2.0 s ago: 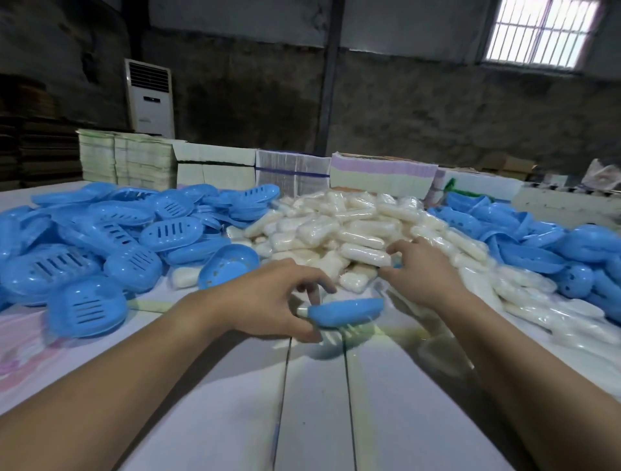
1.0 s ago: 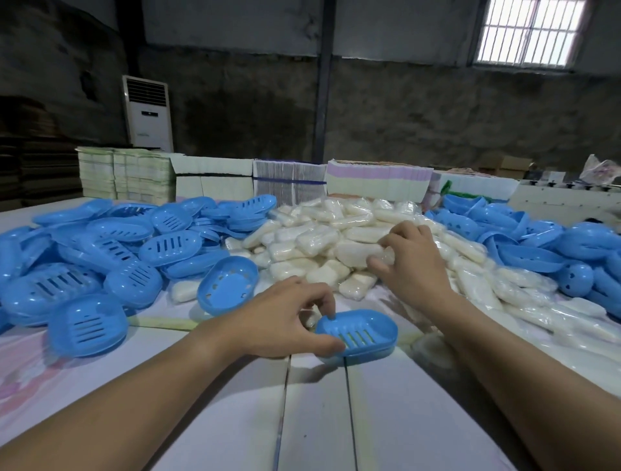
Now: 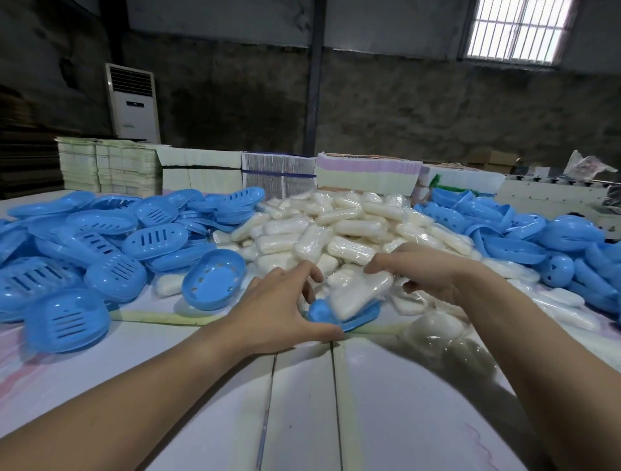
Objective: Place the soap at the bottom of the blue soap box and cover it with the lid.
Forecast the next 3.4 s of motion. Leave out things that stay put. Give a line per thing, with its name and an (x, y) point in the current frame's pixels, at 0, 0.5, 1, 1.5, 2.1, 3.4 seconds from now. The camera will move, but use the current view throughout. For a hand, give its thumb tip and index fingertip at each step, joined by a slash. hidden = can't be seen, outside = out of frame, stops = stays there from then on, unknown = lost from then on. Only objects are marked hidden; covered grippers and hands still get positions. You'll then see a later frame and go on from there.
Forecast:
blue slotted soap box base: (344, 316) (346, 320) (341, 320) (335, 317) (333, 320) (330, 323)
wrapped white soap bar: (360, 293) (341, 306) (336, 306) (333, 305) (332, 308) hidden
blue perforated soap box lid: (213, 279) (213, 279) (213, 279) (213, 279) (259, 253) (329, 303)
left hand: (346, 334)/(327, 284) (336, 331)/(320, 307) (335, 328)/(320, 299) (316, 323)/(319, 288) (269, 239)/(264, 252) (314, 330)/(325, 280)
right hand: (362, 267)/(373, 277) (345, 289)/(364, 298) (361, 307)/(352, 295) (364, 309)/(361, 302) (342, 282)/(341, 278) (343, 319)/(323, 283)

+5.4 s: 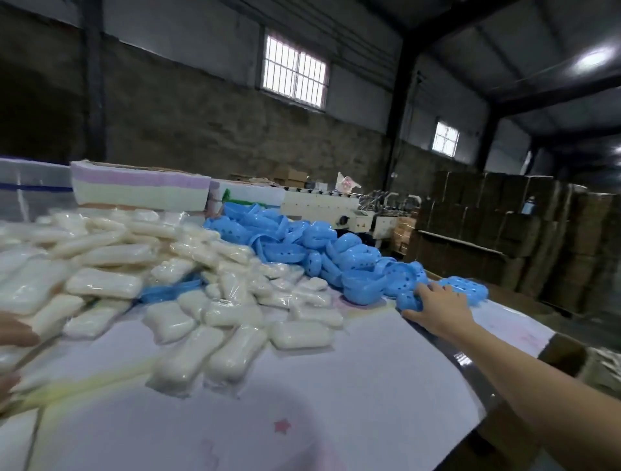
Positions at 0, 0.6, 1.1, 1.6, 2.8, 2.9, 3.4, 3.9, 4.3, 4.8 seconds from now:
blue slotted soap box base: outside outside outside outside (73, 394) (68, 397) (65, 390) (73, 401) stops
wrapped white soap bar: (169, 320) (169, 320) (169, 320) (169, 320) (155, 317) (149, 319) (38, 357) (32, 392) (28, 393) (33, 391)

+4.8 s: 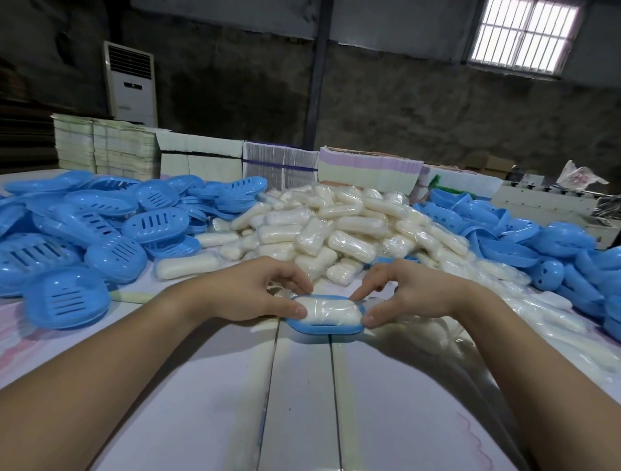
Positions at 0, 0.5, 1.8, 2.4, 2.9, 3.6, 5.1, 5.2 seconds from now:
blue slotted soap box base: (326, 325) (325, 327) (311, 327) (335, 330) (333, 330) (335, 310) hidden hidden
wrapped white soap bar: (327, 311) (327, 311) (327, 311) (343, 318) hidden hidden hidden hidden
blue perforated soap box lid: hidden hidden (450, 245) (345, 282) (341, 302) (338, 292) hidden hidden
left hand: (302, 311)/(311, 293) (307, 314)/(312, 295) (298, 323)/(303, 287) (319, 311)/(328, 275) (317, 329)/(331, 276) (323, 313)/(330, 280) unknown
right hand: (360, 321)/(348, 300) (357, 317)/(350, 302) (439, 243)/(448, 252) (348, 281)/(348, 262) (344, 319)/(336, 280) (347, 319)/(342, 277) unknown

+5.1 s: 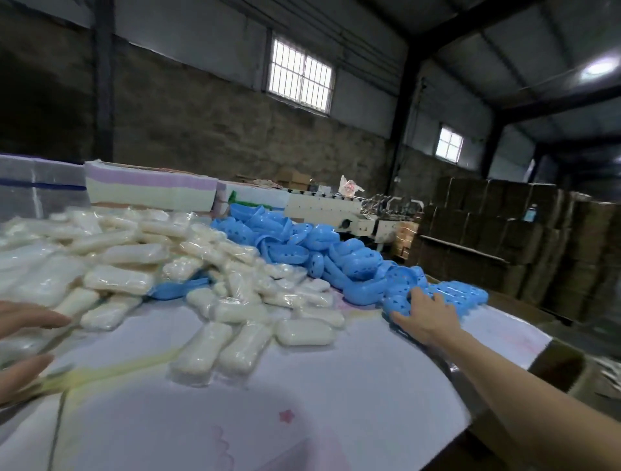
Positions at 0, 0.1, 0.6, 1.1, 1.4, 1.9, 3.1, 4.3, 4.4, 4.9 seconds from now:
blue slotted soap box base: outside outside outside outside outside hidden (61, 367) (60, 365) (57, 367) (66, 374)

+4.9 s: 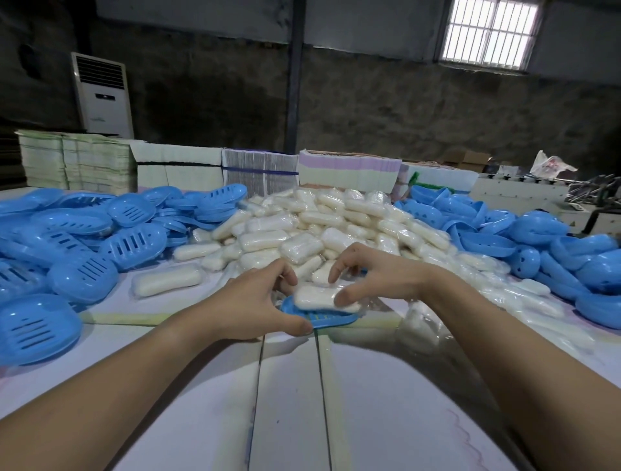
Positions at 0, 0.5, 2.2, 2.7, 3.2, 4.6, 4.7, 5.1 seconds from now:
blue slotted soap box base: (320, 316) (318, 318) (329, 326) (327, 326) (325, 325) (333, 324) stops
wrapped white soap bar: (325, 298) (318, 305) (327, 314) (326, 314) (325, 314) (331, 313) stops
blue perforated soap box lid: (600, 310) (600, 310) outside (539, 263) (507, 260) (521, 275) (506, 263) (362, 257)
left hand: (310, 328)/(297, 287) (308, 328)/(299, 302) (308, 339)/(306, 295) unknown
right hand: (334, 303)/(328, 287) (342, 312)/(325, 294) (568, 303)/(563, 299) (560, 277)/(538, 254) (490, 272)/(493, 251) (543, 279)/(544, 250) (545, 269)/(540, 244) (384, 238)/(374, 228)

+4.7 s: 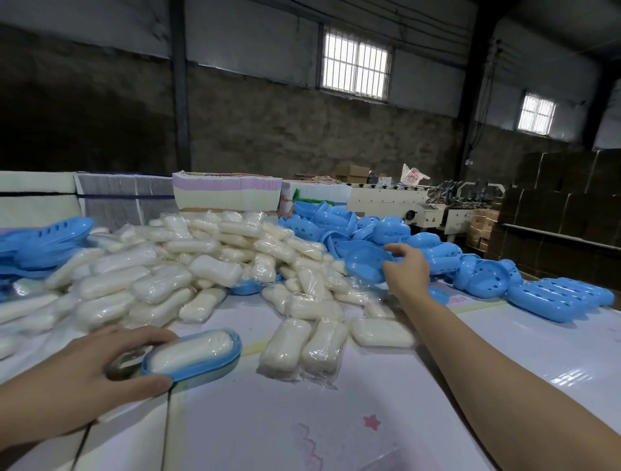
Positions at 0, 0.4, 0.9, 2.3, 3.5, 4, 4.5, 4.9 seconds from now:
blue perforated soap box lid: (368, 264) (224, 283) (199, 328) (188, 343) hidden (531, 304) (531, 304) hidden
left hand: (156, 385)/(174, 329) (164, 395)/(162, 300) (167, 378)/(172, 305) (173, 371)/(180, 320) unknown
right hand: (390, 265)/(386, 245) (242, 261)/(231, 252) (211, 326)/(202, 323) (193, 370)/(167, 320) unknown

